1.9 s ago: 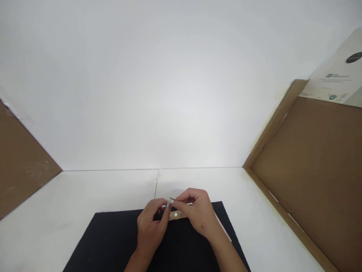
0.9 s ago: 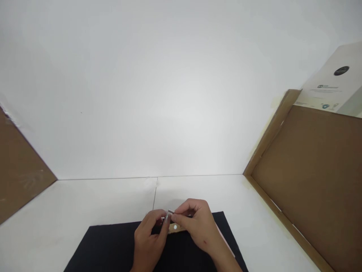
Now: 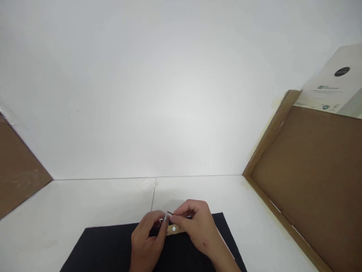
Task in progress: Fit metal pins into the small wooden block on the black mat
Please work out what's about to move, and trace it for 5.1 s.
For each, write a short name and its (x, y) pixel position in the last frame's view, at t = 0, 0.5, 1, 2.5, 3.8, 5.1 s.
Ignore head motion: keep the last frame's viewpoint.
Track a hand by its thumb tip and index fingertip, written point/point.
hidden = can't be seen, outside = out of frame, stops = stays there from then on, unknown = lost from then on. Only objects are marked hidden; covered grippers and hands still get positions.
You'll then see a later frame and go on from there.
thin metal file: (174, 214) (173, 218) (173, 224) (171, 224) (176, 218) (177, 219)
right hand: (170, 218)/(174, 218) (169, 222)/(173, 222) (170, 230)/(174, 228) (168, 231)/(171, 227) (173, 222)/(176, 220) (173, 225)/(176, 222)

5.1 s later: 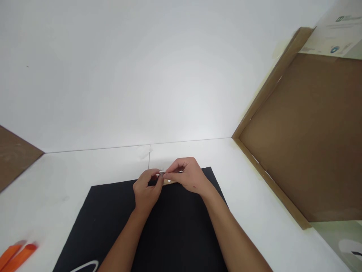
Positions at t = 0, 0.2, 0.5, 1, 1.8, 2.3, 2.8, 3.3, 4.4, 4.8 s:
thin metal file: (167, 172) (167, 173) (167, 172) (167, 172) (167, 173) (167, 172) (169, 170) (171, 169) (174, 165) (176, 164)
left hand: (161, 174)/(160, 172) (161, 174)/(160, 172) (161, 174)/(160, 172) (161, 174)/(160, 172) (161, 173)/(160, 172) (161, 173)/(160, 172) (163, 173)/(162, 173) (168, 177)/(167, 176) (168, 181)/(163, 186) (173, 185)/(173, 177)
right hand: (164, 176)/(166, 175) (164, 176)/(166, 175) (165, 176)/(166, 175) (164, 176)/(166, 175) (164, 176)/(166, 175) (165, 176)/(167, 174) (167, 174)/(169, 172) (168, 172)/(171, 171) (172, 169)/(175, 168) (173, 168)/(177, 166)

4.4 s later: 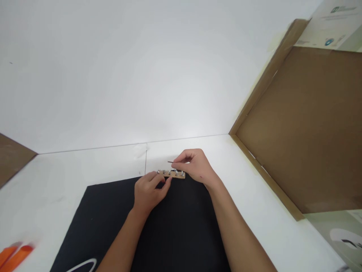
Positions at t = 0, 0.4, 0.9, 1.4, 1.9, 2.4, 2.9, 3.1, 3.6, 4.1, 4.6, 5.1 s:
thin metal file: (174, 162) (175, 160) (175, 160) (177, 161) (172, 166) (168, 167) (163, 169) (163, 168) (163, 171) (163, 169) (165, 165) (163, 167)
metal pin with clear tip: hidden hidden hidden (172, 174) (166, 170) (162, 168) (159, 168) stops
left hand: (167, 178)/(163, 183) (173, 182)/(173, 174) (173, 182)/(173, 168) (168, 178)/(173, 173) (165, 176)/(169, 173) (160, 170)/(156, 176) (158, 170)/(153, 173) (157, 170)/(153, 174) (157, 171)/(155, 183) stops
right hand: (172, 165)/(175, 164) (173, 164)/(176, 162) (173, 164)/(176, 162) (175, 164)/(177, 163) (169, 169)/(172, 167) (165, 172)/(169, 169) (160, 173)/(164, 171) (159, 173)/(164, 170) (159, 175)/(164, 172) (158, 172)/(163, 171) (158, 169)/(163, 168) (158, 172)/(162, 170)

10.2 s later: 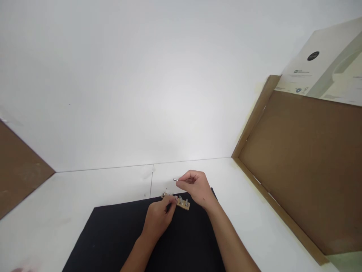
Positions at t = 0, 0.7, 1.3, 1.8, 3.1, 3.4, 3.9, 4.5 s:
thin metal file: (179, 181) (179, 180) (179, 181) (185, 183) (193, 195) stops
small wooden block with metal pins: (177, 202) (178, 201) (181, 202) (183, 210) (182, 217) (182, 218) (185, 228) (182, 231)
left hand: (174, 200)/(175, 203) (174, 201)/(176, 190) (173, 199)/(174, 188) (171, 198)/(172, 193) (187, 219)/(183, 197) (183, 216)/(181, 196) (183, 211)/(184, 207) (178, 206)/(179, 202)
right hand: (176, 183)/(180, 183) (177, 183)/(180, 183) (177, 184)/(180, 184) (183, 185)/(185, 185) (193, 197)/(194, 196) (191, 198)/(193, 196) stops

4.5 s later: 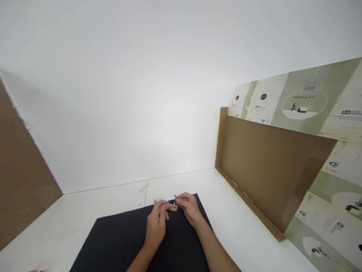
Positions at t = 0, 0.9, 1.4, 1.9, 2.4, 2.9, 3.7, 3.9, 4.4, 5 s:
thin metal file: (177, 197) (164, 206) (163, 208) (164, 205) (162, 206) (163, 209) (164, 208) (164, 205) (163, 208) (165, 204)
metal pin with clear tip: (167, 205) (157, 208) (157, 209) (158, 209) (158, 209) (157, 210) (158, 209) stops
left hand: (166, 205)/(168, 203) (158, 204)/(163, 208) (160, 205)/(163, 207) stops
right hand: (176, 199)/(178, 198) (159, 210)/(162, 211) (158, 212)/(160, 213) (162, 206)/(163, 208) (161, 208)/(163, 210) (157, 214)/(160, 214) (159, 212)/(162, 213) (163, 206)/(165, 208) (159, 213)/(162, 213) (164, 205)/(165, 207)

